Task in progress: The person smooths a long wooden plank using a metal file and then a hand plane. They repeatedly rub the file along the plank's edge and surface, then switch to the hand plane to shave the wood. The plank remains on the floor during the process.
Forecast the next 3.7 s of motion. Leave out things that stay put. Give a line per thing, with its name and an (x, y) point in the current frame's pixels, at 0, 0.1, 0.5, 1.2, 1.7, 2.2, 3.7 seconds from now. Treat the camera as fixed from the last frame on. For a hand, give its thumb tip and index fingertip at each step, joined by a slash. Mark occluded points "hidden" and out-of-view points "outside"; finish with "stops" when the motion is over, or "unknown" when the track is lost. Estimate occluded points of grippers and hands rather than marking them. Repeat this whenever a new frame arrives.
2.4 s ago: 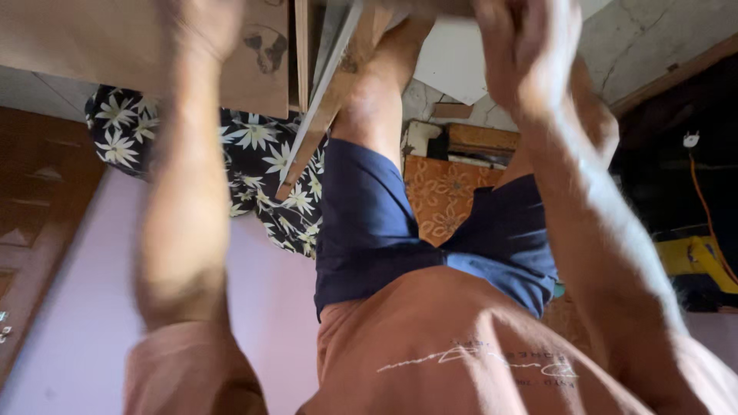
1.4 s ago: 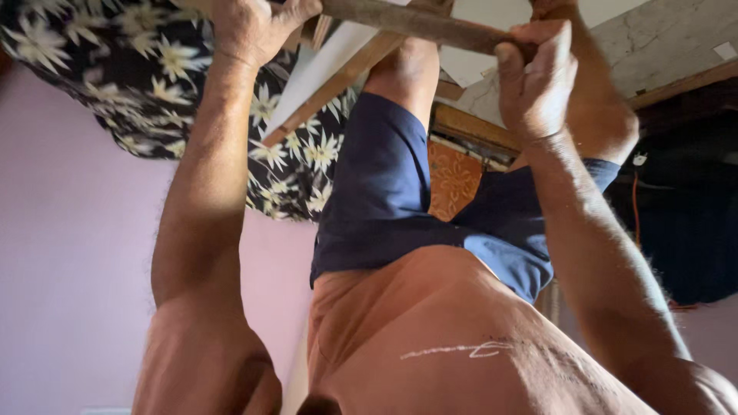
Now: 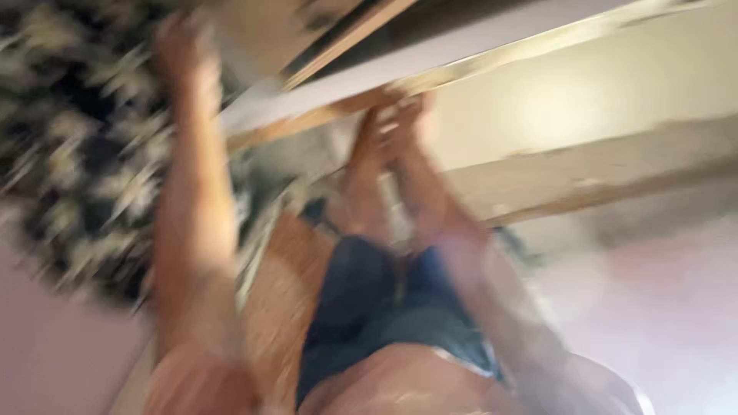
left hand: (201, 33)/(194, 15) (210, 38)/(209, 26) (191, 72)/(176, 64) (281, 186)/(269, 177) (298, 148)/(277, 122) (394, 73)/(380, 24) outside
right hand: (372, 93)/(401, 86) (373, 89)/(401, 82) (351, 84)/(372, 87) (477, 247)/(475, 239) (491, 279)/(492, 269) (522, 285)/(535, 271) outside

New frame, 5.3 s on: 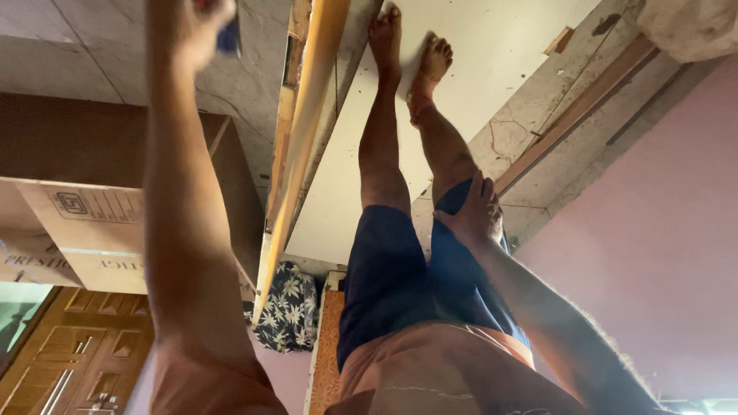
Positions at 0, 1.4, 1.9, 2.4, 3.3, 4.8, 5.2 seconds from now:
blue and red hand plane: hidden (373, 252) (376, 253) (363, 254) (345, 374) outside outside

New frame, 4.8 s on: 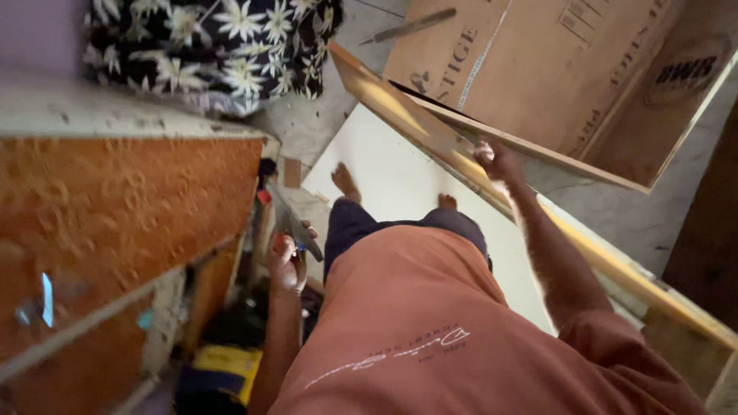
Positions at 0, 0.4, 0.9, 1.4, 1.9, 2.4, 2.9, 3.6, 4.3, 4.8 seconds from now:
blue and red hand plane: (291, 221) (235, 65) (305, 6) outside (347, 4) (335, 31) (313, 62) (309, 62) (304, 55) (321, 67)
left hand: (285, 236)/(294, 216) (217, 81)/(243, 71) outside/(306, 9) outside outside (323, 23)/(340, 27) (292, 52)/(324, 54) (289, 53)/(324, 56) (278, 41)/(310, 44) (300, 51)/(332, 57)
right hand: (470, 151)/(476, 134) (423, 237)/(435, 227) (375, 152)/(387, 147) (263, 152)/(276, 158) (281, 95)/(295, 105) (315, 81)/(323, 97) (318, 67)/(323, 90) (315, 72)/(321, 87) (313, 65)/(316, 90) (322, 70)/(328, 98)

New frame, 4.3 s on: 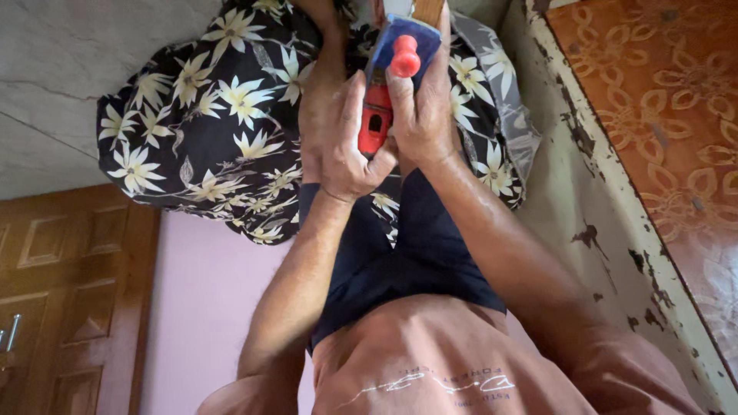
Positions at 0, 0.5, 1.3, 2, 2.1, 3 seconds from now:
blue and red hand plane: (386, 90) (396, 52) (388, 10) (392, 33) outside (329, 156)
left hand: (391, 143)/(356, 85) (394, 118)/(359, 41) (396, 78)/(369, 5) (402, 69)/outside (407, 38)/outside (338, 183)/(302, 138)
right hand: (395, 66)/(442, 16) (398, 40)/outside (411, 27)/outside outside (406, 24)/outside (367, 119)/(424, 47)

